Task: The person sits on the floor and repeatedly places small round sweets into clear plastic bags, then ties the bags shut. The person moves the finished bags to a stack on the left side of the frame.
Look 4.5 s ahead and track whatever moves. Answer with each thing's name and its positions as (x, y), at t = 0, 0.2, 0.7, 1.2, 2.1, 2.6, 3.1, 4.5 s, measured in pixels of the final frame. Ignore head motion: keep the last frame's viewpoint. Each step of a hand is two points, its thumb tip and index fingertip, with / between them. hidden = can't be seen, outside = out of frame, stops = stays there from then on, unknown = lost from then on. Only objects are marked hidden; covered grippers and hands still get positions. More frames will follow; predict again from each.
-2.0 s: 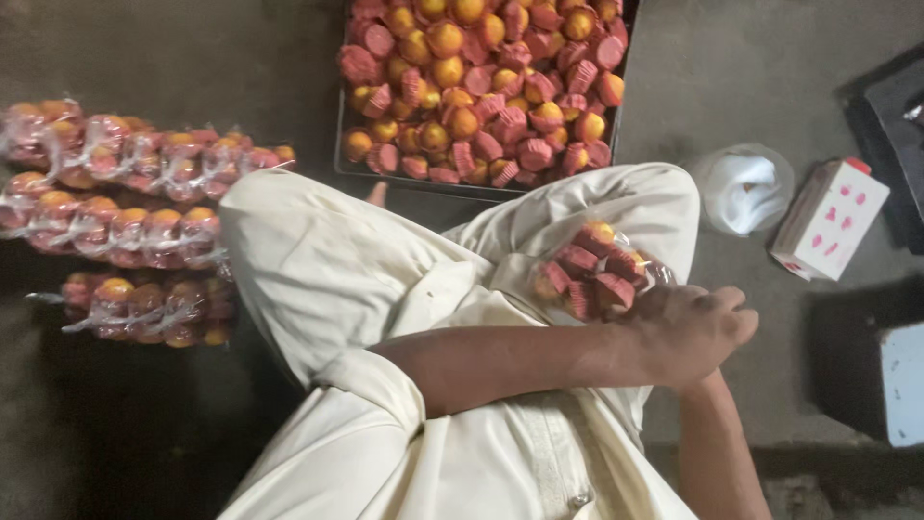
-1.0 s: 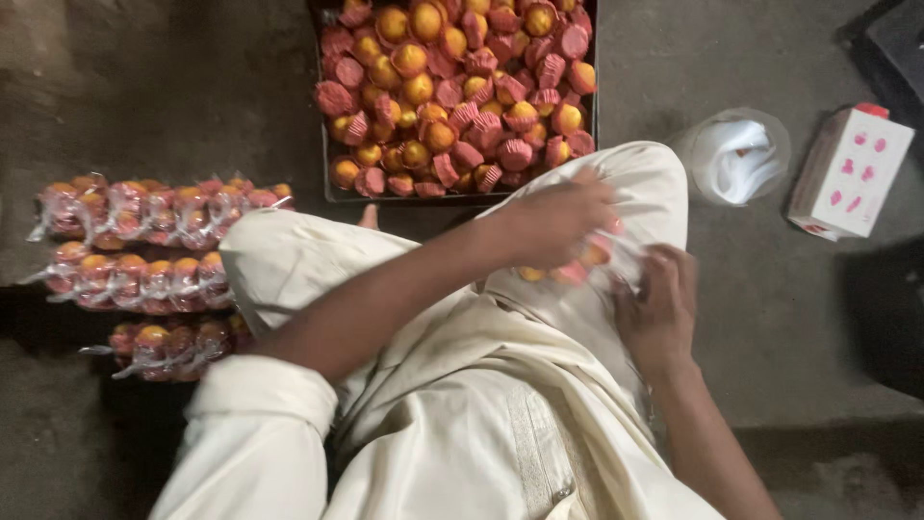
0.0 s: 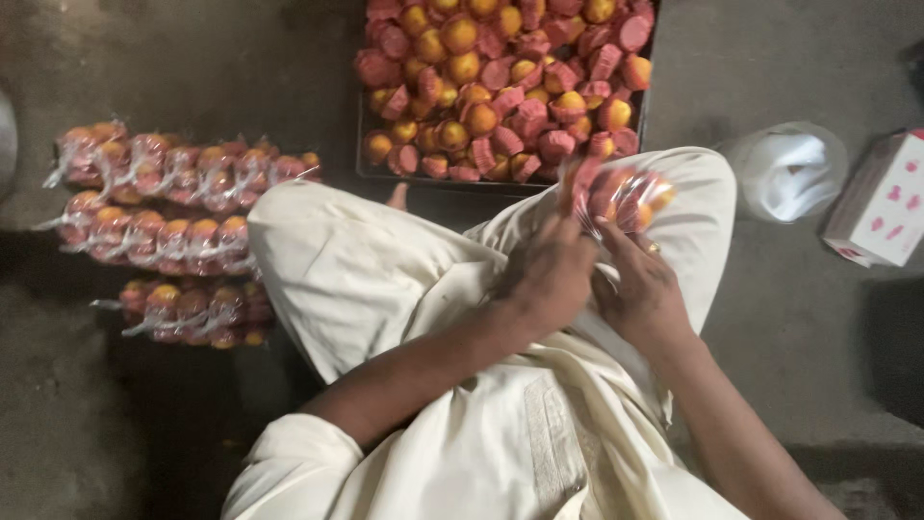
clear bag filled with sweets: (627, 199) (607, 222) (633, 224) (591, 279) (242, 326) (213, 308) stops
left hand: (592, 261)/(593, 249) (667, 294)/(672, 254) (637, 290)/(672, 222) (589, 316)/(607, 310) (229, 324)/(210, 324) (231, 308)/(188, 306) (315, 213)/(294, 184) (422, 164)/(431, 168)
right hand: (598, 274)/(603, 222) (641, 283)/(665, 243) (661, 292)/(651, 267) (630, 322)/(606, 292) (513, 263)/(505, 248) (516, 246)/(519, 229) (542, 222)/(542, 218) (544, 216)/(538, 206)

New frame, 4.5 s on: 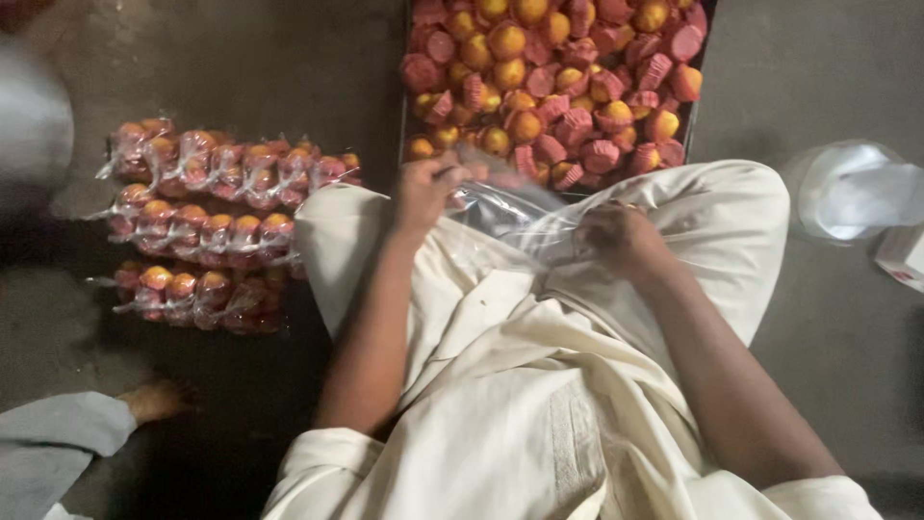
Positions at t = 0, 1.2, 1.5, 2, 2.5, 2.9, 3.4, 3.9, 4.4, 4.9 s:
clear plastic bag: (513, 214) (562, 218) (553, 236) (331, 19) (423, 17) (447, 67) (462, 99) (487, 124) (499, 117) (506, 123)
handful of yellow sweets in pink cups: hidden hidden hidden hidden hidden (553, 109) (497, 167) (545, 179) (543, 204) (543, 204)
left hand: (463, 170)/(471, 174) (561, 238)/(555, 220) (550, 215)/(554, 192) (436, 68)/(393, 33) (461, 94)/(440, 40) (495, 127)/(489, 88) (515, 177)/(505, 147) (511, 177)/(512, 161) (511, 170)/(513, 155) (514, 170)/(520, 160)
right hand: (584, 226)/(578, 217) (595, 213)/(602, 201) (555, 260)/(556, 243) (500, 148)/(500, 104) (487, 151)/(474, 111) (546, 133)/(561, 78) (594, 177)/(610, 131) (566, 207)/(576, 186) (573, 268)/(549, 195) (562, 258)/(546, 203)

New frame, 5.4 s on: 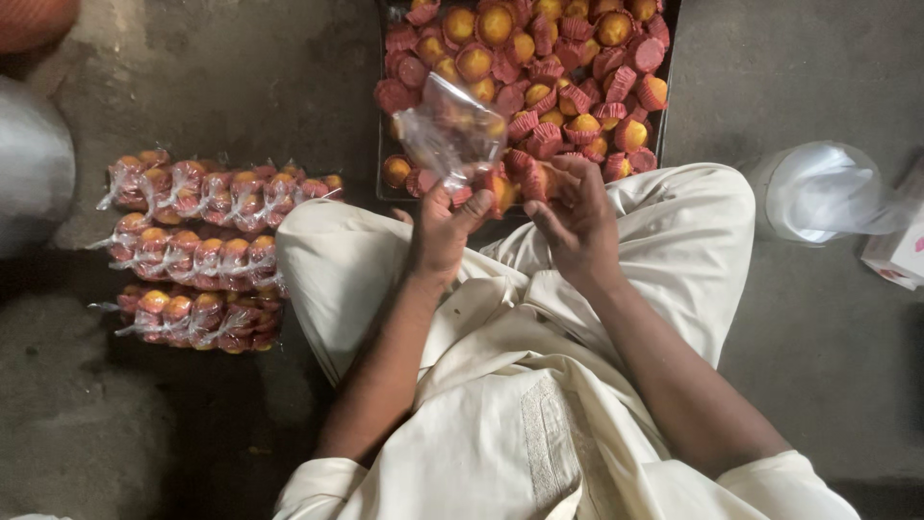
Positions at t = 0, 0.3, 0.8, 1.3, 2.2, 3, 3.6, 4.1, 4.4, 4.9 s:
clear plastic bag: (452, 133) (460, 145) (435, 158) (521, 247) (454, 132) (413, 109) (404, 117) (406, 122) (475, 158) (556, 216)
handful of yellow sweets in pink cups: (513, 185) (520, 190) (579, 187) (521, 199) (454, 133) (410, 114) (403, 120) (406, 121) (469, 164) hidden
left hand: (488, 194)/(489, 170) (500, 202)/(495, 170) (442, 185)/(437, 174) (508, 218)/(535, 192) (411, 132)/(427, 101) (374, 117)/(383, 90) (371, 116)/(380, 92) (377, 118)/(384, 93) (446, 163)/(470, 125) (566, 210)/(600, 188)
right hand: (528, 203)/(551, 164) (518, 215)/(548, 158) (568, 209)/(620, 151) (530, 239)/(515, 192) (564, 122)/(561, 98) (514, 165)/(543, 140) (511, 183)/(529, 138) (495, 174)/(526, 124) (522, 193)/(590, 134) (561, 229)/(555, 215)

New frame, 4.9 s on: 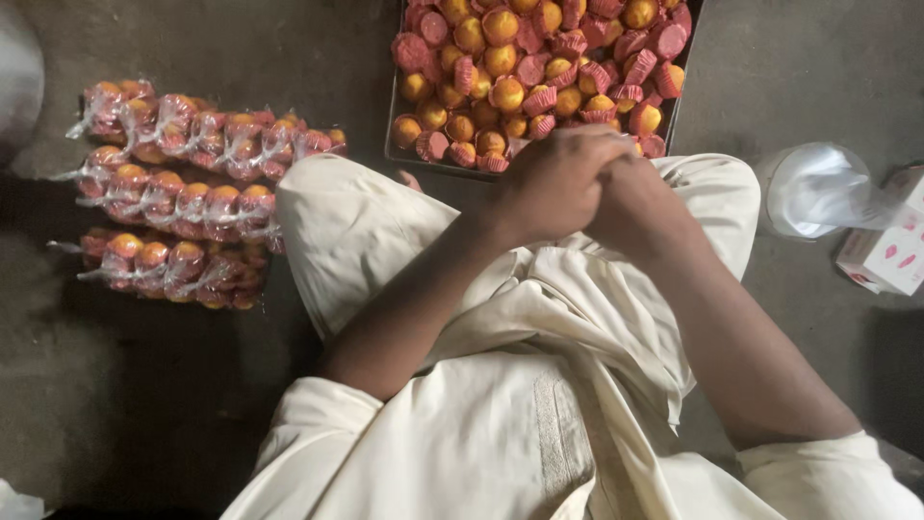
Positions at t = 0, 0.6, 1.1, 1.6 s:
clear plastic bag: (573, 184) (644, 255) (639, 238) (641, 237)
left hand: (591, 172)/(627, 153) (771, 337)/(779, 331) (769, 332)/(773, 340) (642, 269)/(664, 228)
right hand: (576, 197)/(571, 183) (699, 252)/(663, 232) (683, 359)/(675, 326) (667, 276)/(684, 254)

